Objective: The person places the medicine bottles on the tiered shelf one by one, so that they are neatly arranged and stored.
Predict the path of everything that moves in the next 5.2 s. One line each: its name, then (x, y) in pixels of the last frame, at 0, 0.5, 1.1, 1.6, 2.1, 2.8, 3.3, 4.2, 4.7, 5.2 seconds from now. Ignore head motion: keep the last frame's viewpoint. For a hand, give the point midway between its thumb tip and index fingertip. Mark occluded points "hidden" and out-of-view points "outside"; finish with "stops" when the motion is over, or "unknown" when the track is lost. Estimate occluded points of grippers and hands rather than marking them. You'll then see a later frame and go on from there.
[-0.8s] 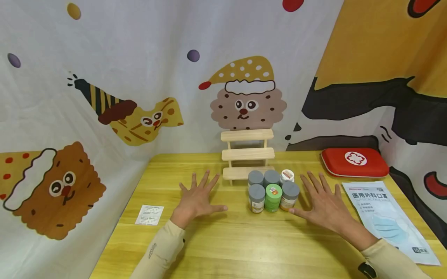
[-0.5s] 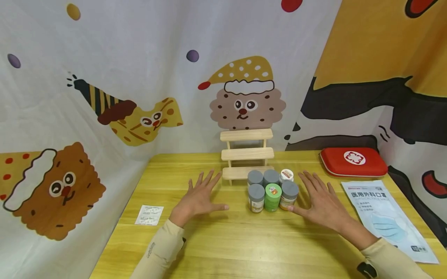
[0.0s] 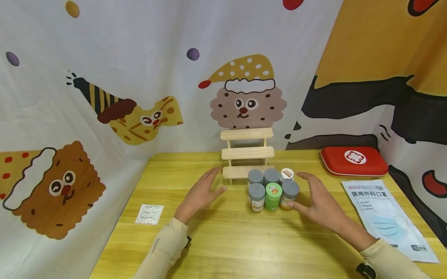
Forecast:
gray-capped medicine bottle: (289, 195) (289, 195) (289, 195) (289, 194) (289, 194) (290, 194) (293, 185) (280, 158) (267, 144) (249, 131)
right hand: (295, 189) (294, 187) (292, 189) (293, 189) (292, 189) (294, 188) (297, 179) (284, 149) (267, 136) (250, 125)

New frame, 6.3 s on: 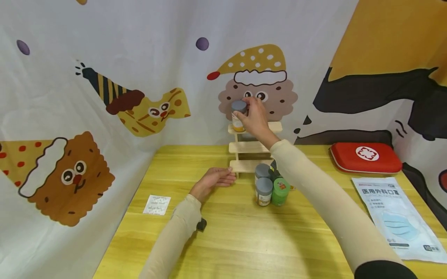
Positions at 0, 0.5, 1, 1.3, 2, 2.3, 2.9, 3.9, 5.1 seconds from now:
right hand: (240, 106) (240, 106) (247, 110) (254, 116) (269, 144) (279, 155) (290, 181) (285, 188) (287, 181)

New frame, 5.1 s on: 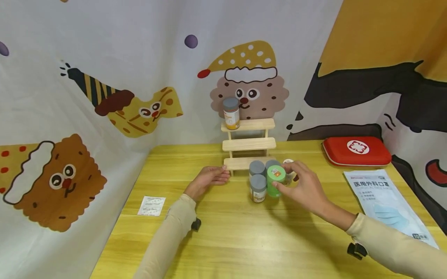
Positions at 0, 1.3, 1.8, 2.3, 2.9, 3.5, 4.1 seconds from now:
green medicine bottle: (275, 181) (265, 133) (257, 121) (252, 114) (249, 113) stops
right hand: (280, 177) (269, 127) (260, 114) (254, 107) (252, 105) (251, 104) (253, 108)

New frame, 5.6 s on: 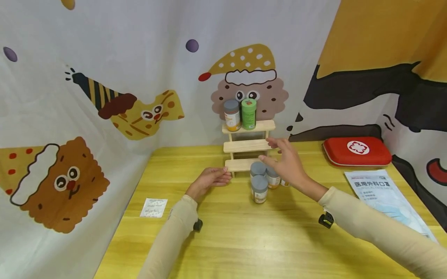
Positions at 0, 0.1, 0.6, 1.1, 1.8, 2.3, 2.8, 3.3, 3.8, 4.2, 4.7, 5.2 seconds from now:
gray-capped medicine bottle: (259, 190) (259, 190) (259, 190) (259, 189) (259, 190) (262, 189) (266, 182) (267, 174) (270, 156) (271, 142) (273, 125) (269, 115)
right hand: (265, 148) (264, 153) (260, 178) (262, 186) (262, 186) (265, 185) (269, 178) (272, 168) (275, 148) (277, 134) (277, 117) (272, 108)

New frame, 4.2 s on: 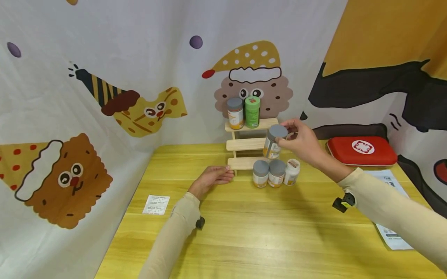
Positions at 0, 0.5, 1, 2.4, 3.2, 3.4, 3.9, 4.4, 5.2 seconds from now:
gray-capped medicine bottle: (275, 141) (277, 124) (273, 113) (270, 110) stops
right hand: (281, 133) (282, 116) (277, 106) (274, 99) (278, 111) (281, 118) (289, 139) (294, 156) (296, 165)

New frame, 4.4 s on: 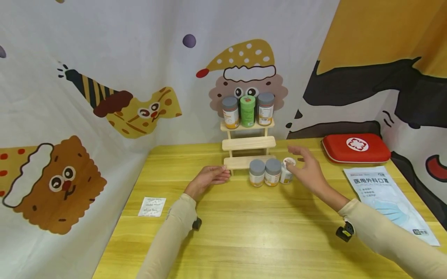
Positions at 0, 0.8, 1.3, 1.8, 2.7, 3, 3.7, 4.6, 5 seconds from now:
small white medicine bottle: (287, 170) (287, 170) (287, 170) (288, 171) (293, 154) (288, 141) (264, 132) (240, 137) (235, 137)
right hand: (289, 155) (292, 163) (292, 163) (293, 164) (297, 148) (291, 136) (269, 129) (247, 134) (238, 133)

